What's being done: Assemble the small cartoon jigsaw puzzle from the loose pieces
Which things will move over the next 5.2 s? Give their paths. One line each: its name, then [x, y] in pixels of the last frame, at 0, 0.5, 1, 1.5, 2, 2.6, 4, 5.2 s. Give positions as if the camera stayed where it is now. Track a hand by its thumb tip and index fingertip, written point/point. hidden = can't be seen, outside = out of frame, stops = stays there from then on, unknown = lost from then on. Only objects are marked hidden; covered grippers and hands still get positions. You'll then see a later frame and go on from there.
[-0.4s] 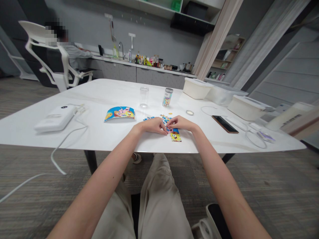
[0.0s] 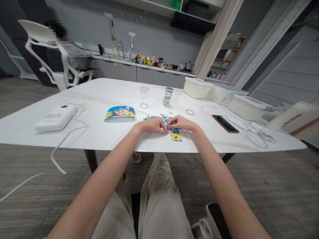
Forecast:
small blue puzzle piece: [167, 126] [168, 125] [168, 127] [168, 127] [168, 125] [168, 121] [176, 118] [176, 119]
left hand: [166, 134]/[167, 134] [166, 134]/[167, 134] [166, 134]/[167, 134] [166, 134]/[167, 134] [167, 134]/[167, 134] [161, 123]/[163, 123] [163, 128]/[163, 128] [162, 127]/[163, 128]
right hand: [168, 129]/[167, 129] [168, 126]/[168, 126] [168, 129]/[168, 128] [168, 129]/[168, 128] [167, 128]/[167, 126] [168, 125]/[167, 124] [176, 116]/[175, 116] [177, 119]/[175, 120]

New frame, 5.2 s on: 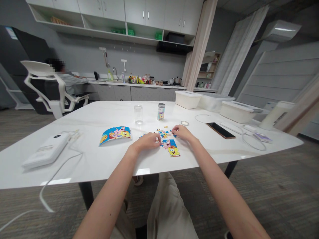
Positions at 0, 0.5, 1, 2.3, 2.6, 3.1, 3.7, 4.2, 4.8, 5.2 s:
right hand: [174, 132]/[172, 133] [176, 131]/[174, 133] [177, 130]/[175, 132] [176, 130]/[175, 131] [176, 130]/[175, 132] [176, 131]/[174, 132] [175, 131]/[174, 133] [166, 138]/[166, 139] stops

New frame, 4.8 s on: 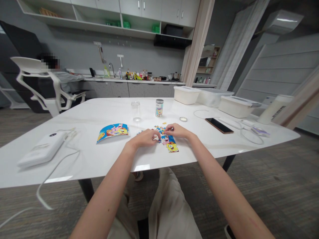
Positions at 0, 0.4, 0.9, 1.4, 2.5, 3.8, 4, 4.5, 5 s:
left hand: [154, 141]/[160, 141] [157, 141]/[158, 140] [157, 142]/[159, 140] [156, 140]/[159, 140] [157, 138]/[158, 138] [151, 131]/[151, 131] [145, 128]/[144, 128] [138, 129]/[140, 129] [140, 129]/[142, 131]
right hand: [165, 133]/[165, 135] [164, 134]/[165, 135] [164, 134]/[164, 135] [164, 134]/[165, 135] [169, 127]/[167, 128] [183, 128]/[178, 126] [182, 127]/[179, 126] [180, 129]/[178, 127] [181, 129]/[178, 128]

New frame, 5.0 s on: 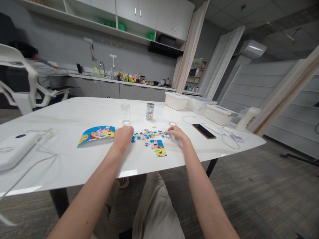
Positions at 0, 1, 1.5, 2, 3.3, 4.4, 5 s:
small pink and blue puzzle piece: hidden [168, 135] [165, 131] [154, 139] [152, 144] stops
left hand: [129, 132]/[131, 134] [129, 133]/[131, 134] [130, 133]/[133, 134] [146, 147]/[151, 148] [151, 150]/[153, 150] [151, 150]/[153, 150] [146, 146]/[148, 143]
right hand: [170, 134]/[167, 133] [169, 136]/[167, 136] [165, 133]/[164, 132] [154, 142]/[152, 140] [154, 145]/[152, 143] [152, 144]/[151, 141] [152, 139]/[151, 139]

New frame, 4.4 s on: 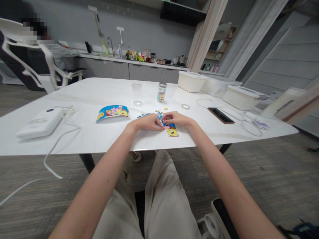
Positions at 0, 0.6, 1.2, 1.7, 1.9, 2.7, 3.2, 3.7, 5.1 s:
left hand: [162, 130]/[164, 131] [157, 126]/[159, 124] [158, 126]/[157, 125] [159, 127]/[158, 126] [158, 126]/[160, 125] [160, 126]/[160, 124] [161, 126]/[161, 123] [160, 126]/[160, 125] [159, 126]/[158, 125]

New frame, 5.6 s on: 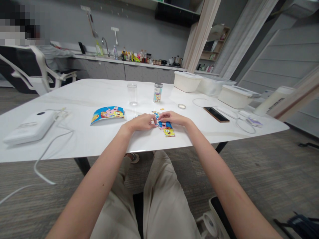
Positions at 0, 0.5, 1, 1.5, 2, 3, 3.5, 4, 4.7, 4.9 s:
left hand: [156, 126]/[156, 125] [156, 126]/[157, 125] [157, 126]/[157, 125] [156, 126]/[158, 125] [158, 127]/[159, 126] [151, 119]/[152, 115] [145, 117]/[145, 117] [142, 116]/[143, 117] [138, 115]/[137, 116] [137, 115]/[137, 116]
right hand: [159, 122]/[158, 121] [159, 123]/[158, 122] [159, 126]/[158, 123] [159, 125]/[157, 124] [159, 126]/[158, 124] [159, 113]/[158, 116] [175, 115]/[171, 112] [175, 115]/[170, 113] [178, 115]/[175, 113] [176, 115]/[174, 114]

